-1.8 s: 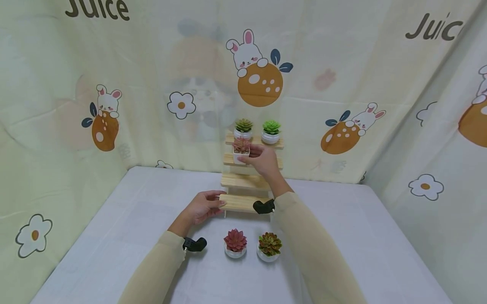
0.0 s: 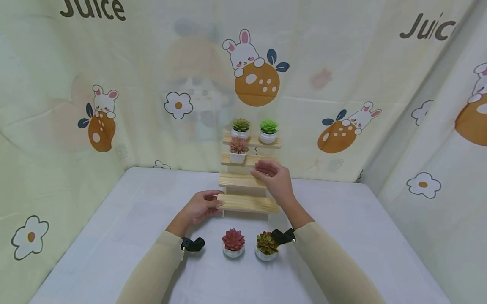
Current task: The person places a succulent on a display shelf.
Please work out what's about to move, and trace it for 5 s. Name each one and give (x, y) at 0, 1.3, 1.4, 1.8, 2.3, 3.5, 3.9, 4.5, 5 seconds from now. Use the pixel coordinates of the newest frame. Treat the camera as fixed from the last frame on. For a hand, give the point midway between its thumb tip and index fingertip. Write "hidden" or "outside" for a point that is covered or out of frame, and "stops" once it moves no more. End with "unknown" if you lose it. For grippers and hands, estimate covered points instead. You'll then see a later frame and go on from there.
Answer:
olive-brown succulent in round white pot: (267, 246) (267, 246) (267, 246) (267, 246) (267, 247) (268, 246) (268, 246) (267, 244) (268, 235)
right hand: (262, 166) (277, 214) (278, 218) (274, 236) (272, 242) (273, 244) (273, 244) (272, 242) (272, 232)

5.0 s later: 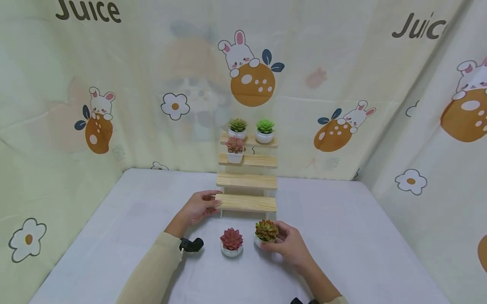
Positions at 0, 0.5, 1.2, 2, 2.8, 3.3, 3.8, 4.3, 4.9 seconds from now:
olive-brown succulent in round white pot: (266, 234) (263, 220) (263, 204) (264, 184) (265, 169) (263, 159) (265, 154) stops
right hand: (270, 230) (267, 218) (268, 202) (269, 184) (271, 169) (269, 159) (270, 155) stops

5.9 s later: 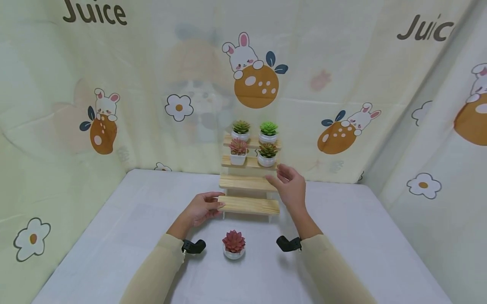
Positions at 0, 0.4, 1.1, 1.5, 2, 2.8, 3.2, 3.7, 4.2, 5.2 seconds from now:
right hand: (279, 169) (274, 190) (256, 222) (246, 234) (239, 241) (239, 243) (239, 242) (239, 243) (239, 242) (241, 233)

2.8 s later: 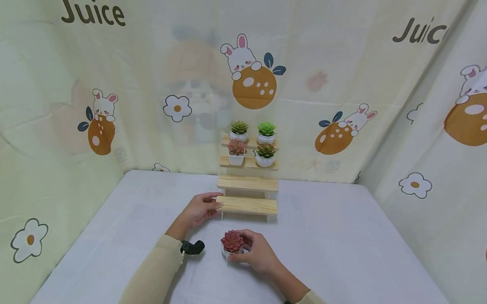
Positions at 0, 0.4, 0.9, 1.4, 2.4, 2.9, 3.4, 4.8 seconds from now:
red succulent in round white pot: (232, 244) (232, 244) (232, 244) (232, 244) (234, 236) (235, 227) (235, 216) (236, 180)
right hand: (238, 242) (238, 242) (238, 242) (238, 242) (239, 232) (240, 223) (240, 213) (242, 178)

